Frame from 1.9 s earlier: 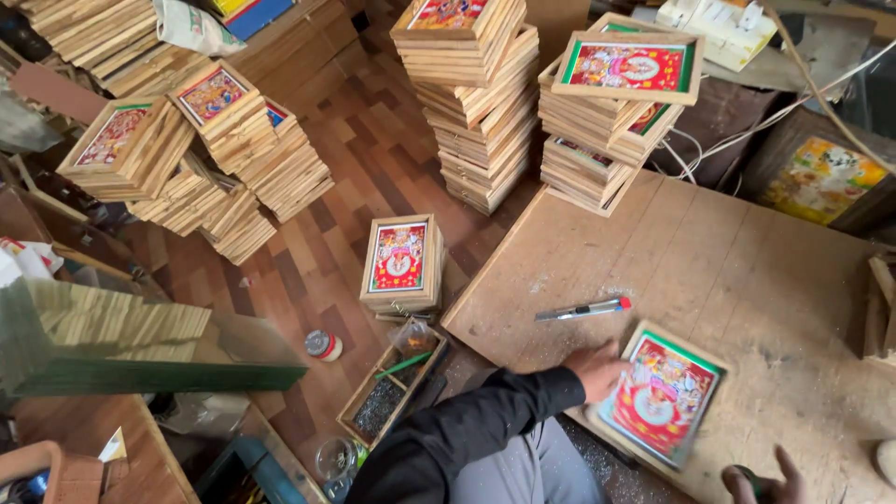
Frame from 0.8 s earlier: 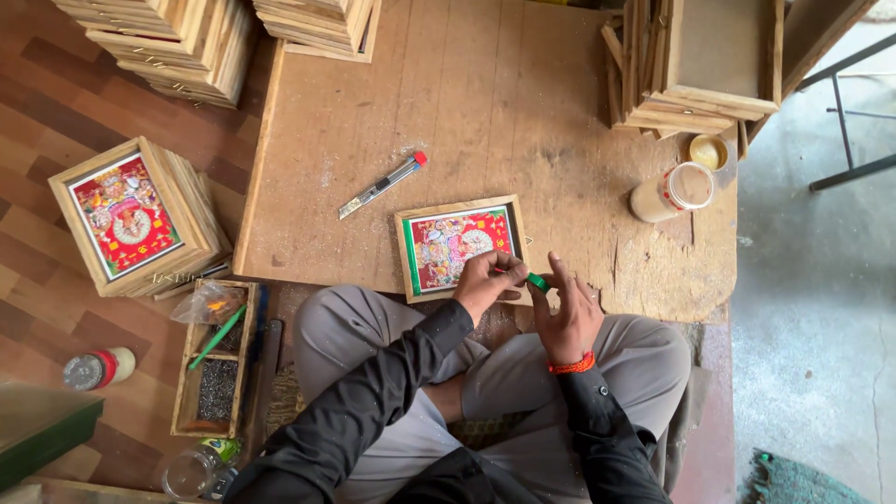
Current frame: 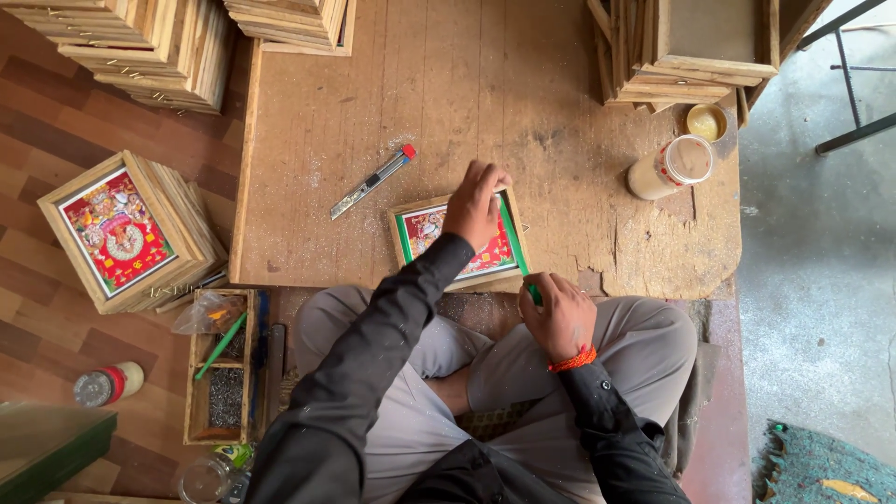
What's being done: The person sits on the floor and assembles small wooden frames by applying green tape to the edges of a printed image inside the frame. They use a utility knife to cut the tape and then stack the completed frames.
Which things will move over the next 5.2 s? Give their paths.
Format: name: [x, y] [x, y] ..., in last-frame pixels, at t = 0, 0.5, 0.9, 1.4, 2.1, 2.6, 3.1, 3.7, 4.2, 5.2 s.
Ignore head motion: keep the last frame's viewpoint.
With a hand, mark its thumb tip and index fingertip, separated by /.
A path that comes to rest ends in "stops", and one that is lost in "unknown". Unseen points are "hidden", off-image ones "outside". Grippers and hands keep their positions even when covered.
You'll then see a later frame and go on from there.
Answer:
utility knife with red end: [374, 181] [374, 181] [374, 181] [374, 181] [374, 181] [374, 181] [374, 181] [500, 194] [538, 206] [530, 209]
green tape roll: [533, 293] [532, 287] [531, 283] [529, 278] [533, 274] stops
left hand: [495, 197]/[503, 183] [493, 197]/[510, 178] [492, 198]/[511, 180] [488, 190]/[506, 175] [476, 213]/[488, 189] [490, 243]/[511, 239] [402, 176]/[392, 151] [497, 202]/[481, 188] [538, 214]/[518, 202] [536, 212]/[519, 204]
right hand: [524, 288]/[528, 282] [524, 291]/[518, 264] [521, 291]/[516, 261] [525, 283]/[531, 251] [525, 281]/[528, 244] stops

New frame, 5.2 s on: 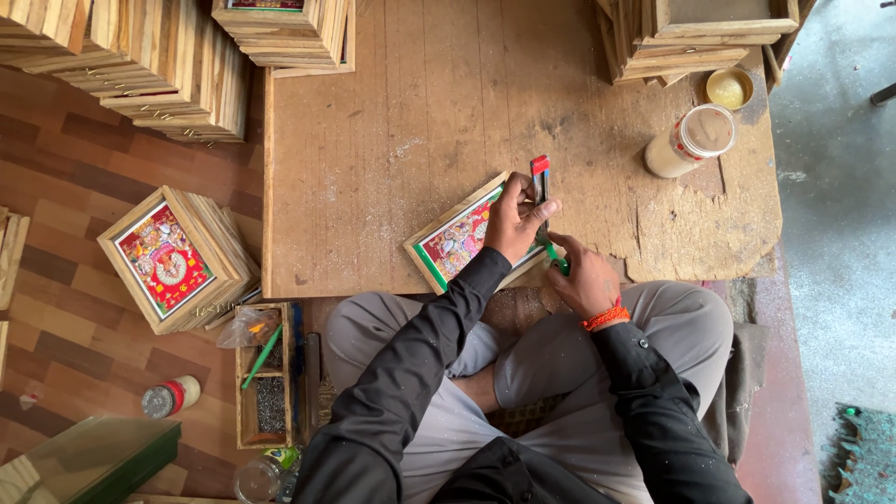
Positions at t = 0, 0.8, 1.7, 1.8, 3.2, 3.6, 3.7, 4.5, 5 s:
wooden frame with red picture: [479, 239] [479, 239] [480, 240] [485, 246] [447, 14] stops
wooden frame with red picture: [162, 258] [162, 258] [162, 258] [162, 258] hidden [392, 139] [445, 176] [477, 241] [477, 243]
utility knife with red end: [540, 200] [433, 161] [391, 177] stops
green tape roll: [559, 262] [560, 264] [584, 246] [587, 237] [553, 227] [559, 222] [565, 222] [566, 237] [557, 277]
left hand: [555, 202]/[537, 196] [435, 166]/[427, 162] [502, 295]/[504, 269] [486, 302]/[495, 285] unknown
right hand: [551, 269]/[549, 233] [553, 272]/[550, 231] [582, 242]/[598, 208] [587, 233]/[607, 201] [551, 224]/[572, 193] [559, 216]/[585, 187] [565, 217]/[592, 188] [564, 235]/[598, 199] [550, 277]/[556, 267]

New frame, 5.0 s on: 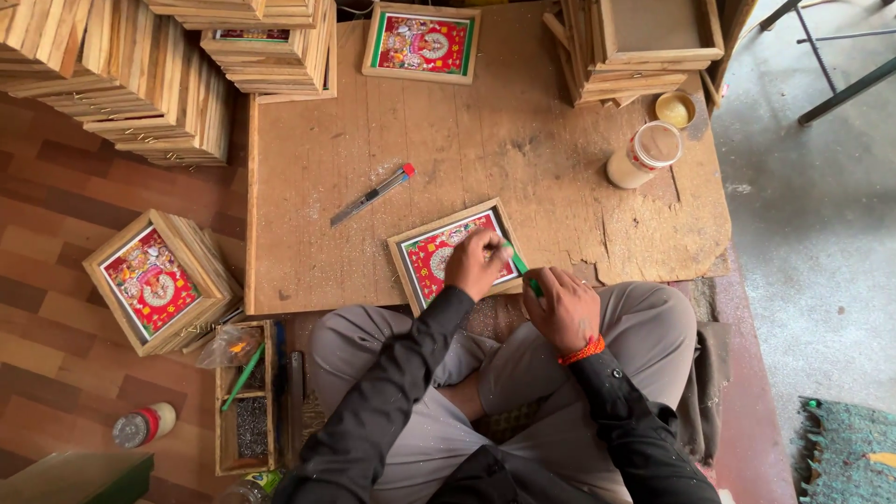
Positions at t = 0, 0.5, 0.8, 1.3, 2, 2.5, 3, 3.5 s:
utility knife with red end: [372, 195] [372, 195] [372, 195] [372, 195] [372, 195] [372, 195] [379, 194] [490, 199]
left hand: [508, 245]/[500, 245] [494, 219]/[489, 220] [496, 219]/[490, 219] [488, 203]/[476, 201] [474, 237]/[506, 230] [467, 224]/[490, 213] [384, 197]/[379, 172] [496, 204]/[478, 196]
right hand: [527, 286]/[533, 277] [528, 303]/[522, 277] [528, 300]/[520, 276] [526, 290]/[525, 258] [522, 288]/[523, 253] stops

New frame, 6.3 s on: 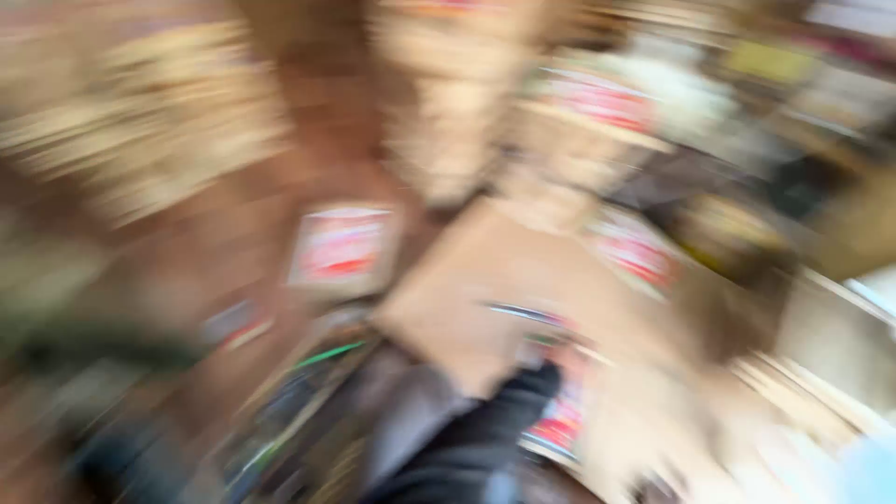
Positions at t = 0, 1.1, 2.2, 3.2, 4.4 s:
wooden frame with red picture: [556, 396] [533, 406] stops
green tape roll: [652, 490] [570, 472] hidden [567, 486] [568, 492]
left hand: [586, 420]/[616, 404] [551, 472]/[555, 465] [577, 399]/[575, 400] [570, 394]/[579, 392] [546, 378]/[564, 368]
right hand: [642, 470]/[659, 456] [577, 476]/[579, 460] [561, 498]/[571, 471] [556, 492]/[583, 457] [551, 493]/[590, 444]

